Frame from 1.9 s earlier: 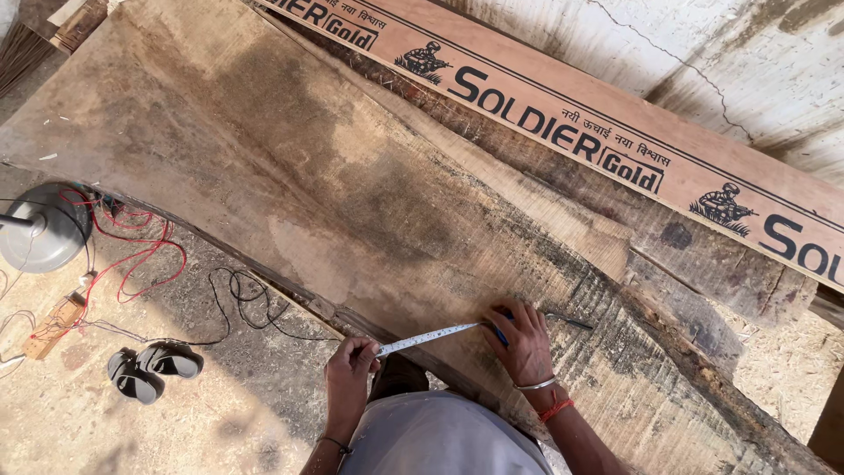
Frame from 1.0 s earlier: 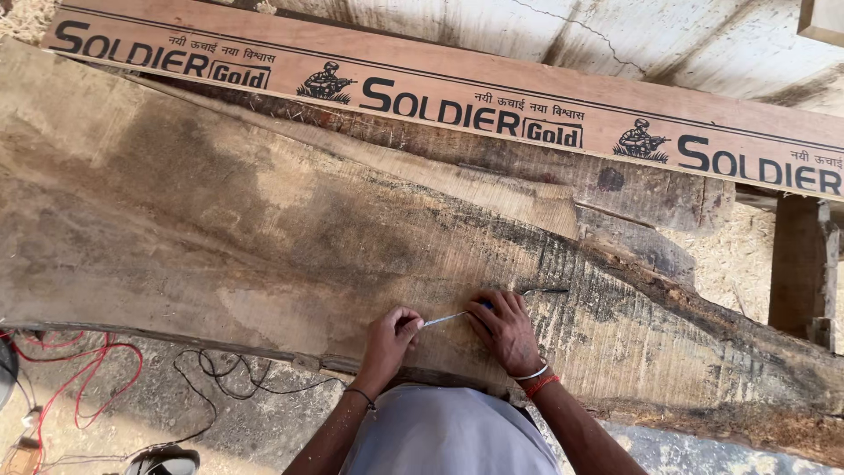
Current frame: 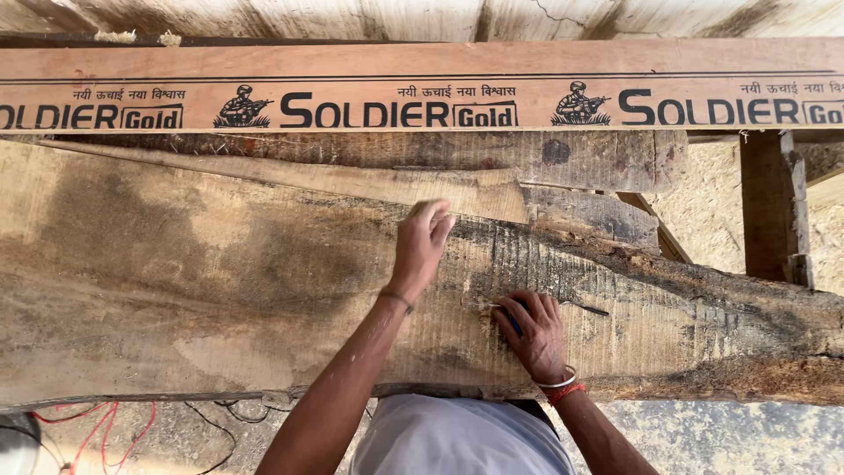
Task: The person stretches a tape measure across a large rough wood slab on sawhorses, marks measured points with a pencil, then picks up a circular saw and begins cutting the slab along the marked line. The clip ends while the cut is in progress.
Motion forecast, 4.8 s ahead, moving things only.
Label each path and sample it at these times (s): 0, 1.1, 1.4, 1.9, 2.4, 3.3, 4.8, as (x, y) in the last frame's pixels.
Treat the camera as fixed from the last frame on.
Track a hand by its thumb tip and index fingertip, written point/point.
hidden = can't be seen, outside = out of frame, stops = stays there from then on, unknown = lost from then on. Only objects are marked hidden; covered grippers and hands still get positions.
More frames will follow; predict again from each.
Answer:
blue and white tape measure: (512, 318) (507, 320) (507, 321) (516, 309) (510, 311) (500, 151) (488, 142)
dark pencil: (419, 168) (419, 168) (401, 175) (418, 167) hidden hidden hidden
left hand: (451, 219)/(448, 204) (499, 205)/(478, 179) (464, 204)/(450, 181) (474, 187)/(464, 162) (479, 319)/(480, 314) (464, 377)/(462, 370) (456, 389)/(457, 389)
right hand: (494, 315)/(499, 300) (490, 318)/(492, 304) (491, 320)/(492, 308) (500, 308)/(501, 296) (499, 314)/(501, 306) (497, 163)/(495, 151) (483, 157)/(483, 148)

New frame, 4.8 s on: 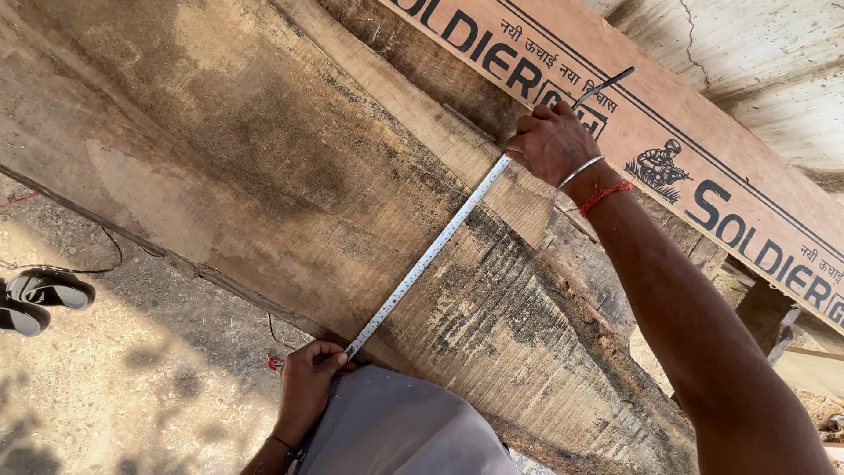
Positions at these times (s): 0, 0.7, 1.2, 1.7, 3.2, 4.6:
blue and white tape measure: (522, 148) (523, 148) (534, 143) (532, 143) (433, 316) (306, 300)
left hand: (343, 354)/(344, 354) (345, 354)/(346, 353) (360, 343)/(360, 345) (359, 343)/(360, 343) (413, 304)/(411, 299) (255, 254)/(275, 261)
right hand: (507, 159)/(513, 149) (514, 158)/(515, 151) (530, 156)/(533, 147) (523, 150)/(531, 147) (458, 282)/(439, 285) (285, 297)/(293, 282)

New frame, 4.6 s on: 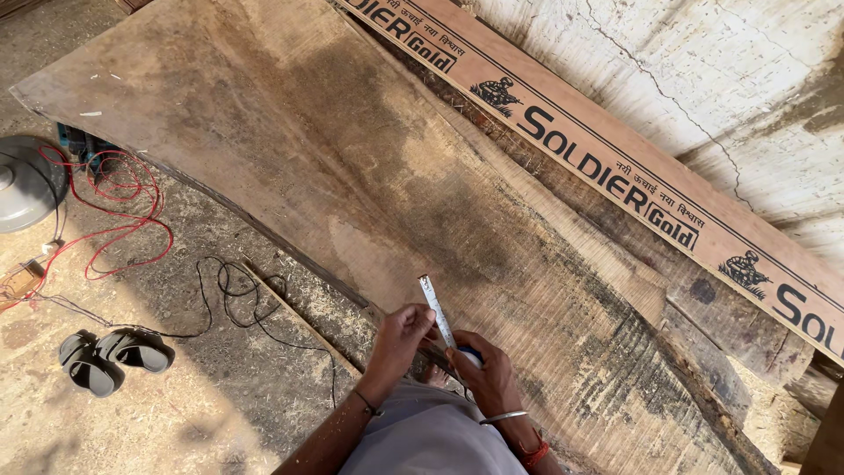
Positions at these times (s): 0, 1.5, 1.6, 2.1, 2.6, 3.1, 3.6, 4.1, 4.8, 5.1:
blue and white tape measure: (467, 356) (357, 284) (364, 285) (375, 292) stops
left hand: (432, 312)/(437, 322) (364, 249)/(376, 262) (369, 248)/(382, 262) stops
right hand: (453, 351)/(451, 341) (356, 283)/(368, 268) (369, 288)/(377, 277) (413, 284)/(408, 301) stops

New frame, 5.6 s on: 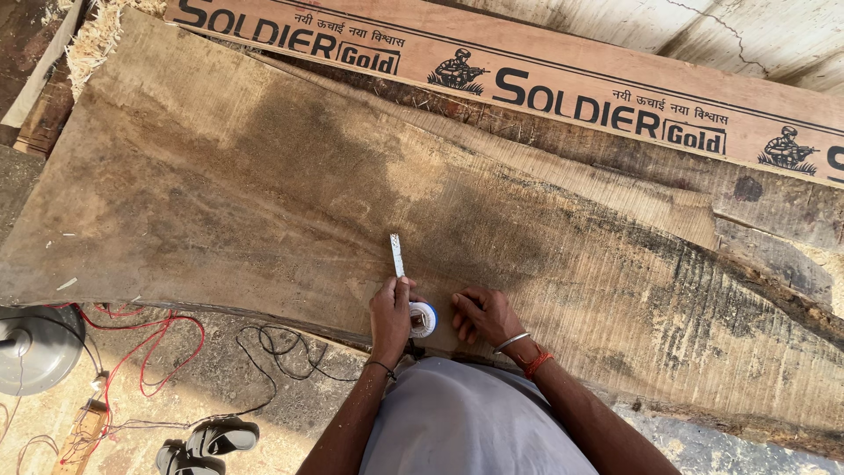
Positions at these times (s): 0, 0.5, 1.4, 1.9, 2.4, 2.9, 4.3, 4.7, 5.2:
blue and white tape measure: (421, 319) (419, 320) (422, 319) (417, 323) (406, 324) (431, 309) (553, 319) (564, 317) (563, 314)
left hand: (404, 278)/(415, 288) (404, 278)/(413, 288) (406, 277)/(416, 287) (402, 280)/(412, 289) (396, 283)/(405, 293) (410, 269)/(419, 278) (295, 188)/(304, 190) (290, 190)/(302, 196) (286, 195)/(300, 198)
right hand: (455, 297)/(455, 311) (455, 298)/(454, 311) (457, 296)/(455, 306) (452, 296)/(451, 310) (446, 299)/(447, 314) (466, 289)/(461, 297) (548, 322)/(546, 309) (548, 315)/(543, 303) (551, 308)/(554, 306)

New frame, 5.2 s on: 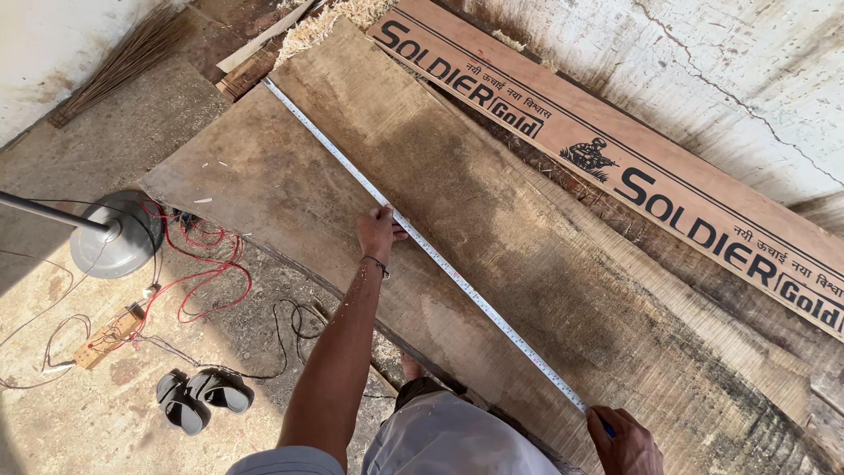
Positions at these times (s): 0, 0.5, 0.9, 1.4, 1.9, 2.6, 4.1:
blue and white tape measure: (603, 424) outside outside outside outside outside outside
dark pencil: (398, 231) (405, 257) hidden hidden hidden hidden (666, 442)
left hand: (387, 203)/(396, 210) (405, 245)/(405, 249) (431, 265)/(431, 268) (430, 265)/(429, 269) (437, 268)/(435, 275) (548, 366)/(533, 343) outside/(673, 456)
right hand: (588, 413)/(591, 413) outside outside outside outside outside outside

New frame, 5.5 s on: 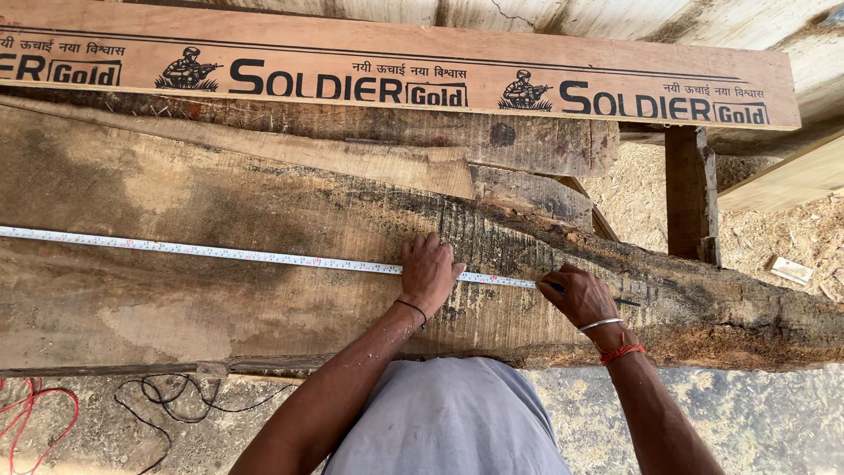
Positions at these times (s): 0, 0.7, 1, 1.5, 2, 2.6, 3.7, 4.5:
blue and white tape measure: (553, 285) (513, 299) (418, 333) (450, 355) (495, 376) (481, 263) (486, 263) (480, 286)
right hand: (540, 284)/(547, 287) (499, 298)/(505, 301) (407, 344)/(402, 335) (433, 368)/(434, 349) (484, 375)/(484, 377) (475, 257)/(476, 259) (476, 255)/(477, 262) (472, 279)/(476, 285)

